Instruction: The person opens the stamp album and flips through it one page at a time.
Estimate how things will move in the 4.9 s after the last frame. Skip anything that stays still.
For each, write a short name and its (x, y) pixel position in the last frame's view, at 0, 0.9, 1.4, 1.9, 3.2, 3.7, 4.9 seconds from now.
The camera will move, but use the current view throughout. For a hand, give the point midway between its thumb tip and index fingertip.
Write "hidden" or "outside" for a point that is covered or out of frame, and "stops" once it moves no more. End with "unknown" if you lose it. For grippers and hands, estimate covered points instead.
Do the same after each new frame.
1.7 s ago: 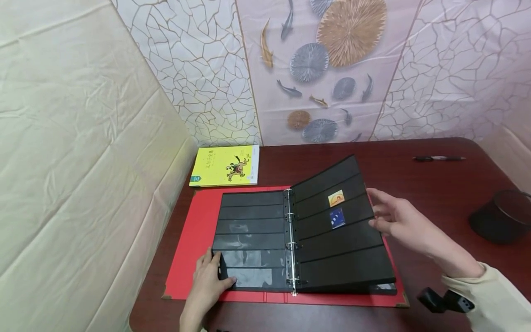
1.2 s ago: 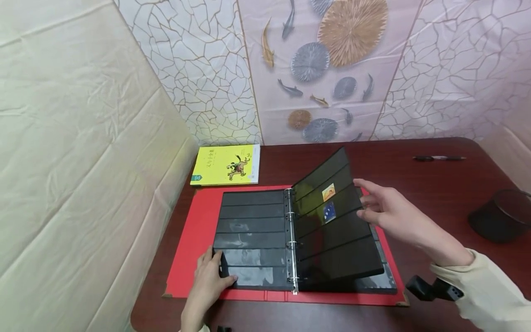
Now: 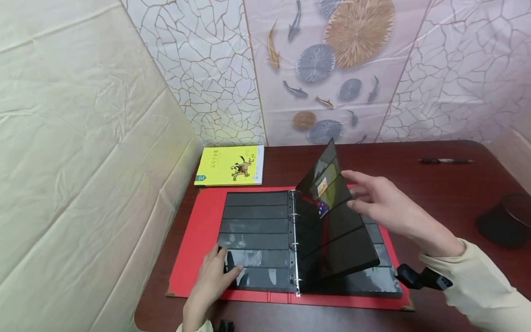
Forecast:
black album page with orange and dark blue stamps: (330, 219) (318, 220) (298, 219) (283, 219) (266, 223) (258, 227) (254, 239)
left hand: (241, 255) (264, 232) (282, 216) (287, 212) (248, 221) (236, 227) (228, 244)
right hand: (347, 188) (318, 184) (294, 182) (281, 187) (344, 192) (355, 201) (357, 206)

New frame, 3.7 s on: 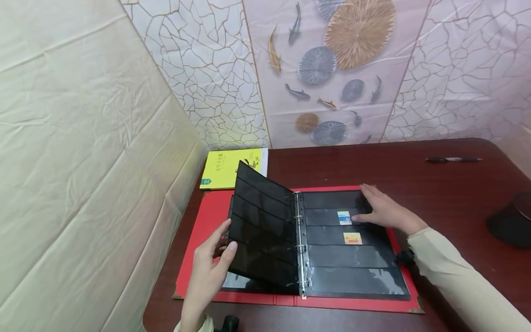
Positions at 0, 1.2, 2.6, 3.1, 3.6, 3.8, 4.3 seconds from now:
black album page with orange and dark blue stamps: (261, 229) (259, 240) stops
left hand: (239, 229) (232, 246) (243, 260) (254, 253) (258, 260) stops
right hand: (359, 202) (362, 207) (362, 207) (363, 206) (384, 211) stops

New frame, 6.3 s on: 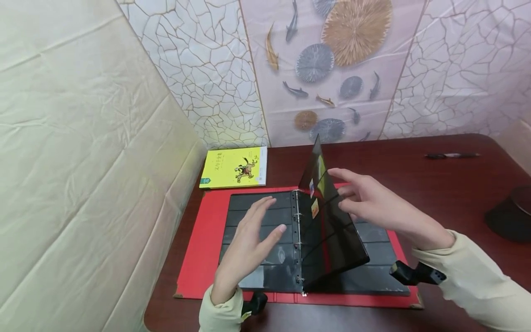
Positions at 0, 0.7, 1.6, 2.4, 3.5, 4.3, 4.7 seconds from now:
black album page with light blue and orange stamps: (325, 219) (301, 221) (279, 220) (275, 224) (261, 228) (258, 238) (261, 239)
black album page with green-blue and yellow stamps: (369, 258) (369, 258) (369, 258) (369, 258) (369, 258) (355, 234) (356, 234)
left hand: (285, 213) (297, 217) (280, 218) (264, 226) (238, 232) (231, 242) (232, 249)
right hand: (336, 187) (300, 191) (306, 188) (355, 198) (359, 204) stops

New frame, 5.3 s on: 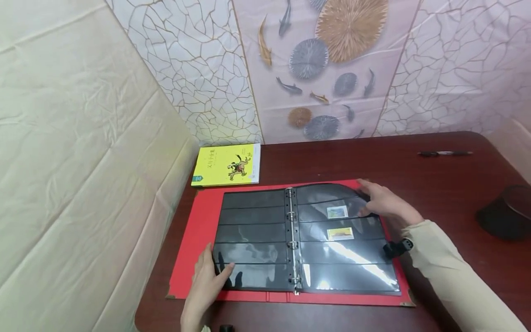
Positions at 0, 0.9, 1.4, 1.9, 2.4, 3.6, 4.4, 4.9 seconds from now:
black album page with green-blue and yellow stamps: (343, 237) (342, 235) (338, 226) (330, 221) (322, 217) (276, 216) (269, 222) (263, 223)
left hand: (228, 250) (250, 247) (254, 252) (261, 240) (275, 218) (278, 203) (265, 218) (255, 221)
right hand: (361, 197) (378, 208) (369, 205) (349, 194) (335, 187) (293, 197) (341, 193) (345, 198)

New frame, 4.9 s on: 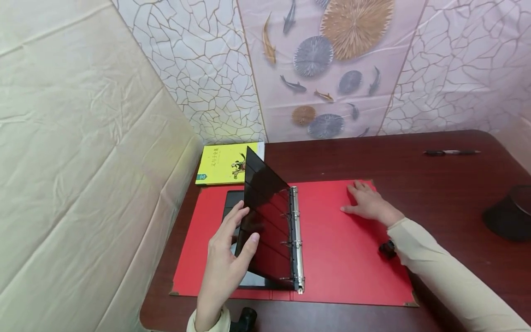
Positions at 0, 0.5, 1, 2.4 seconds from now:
black album page with green-blue and yellow stamps: (267, 221) (259, 225) (255, 231) (257, 238)
left hand: (259, 220) (245, 224) (232, 227) (229, 242)

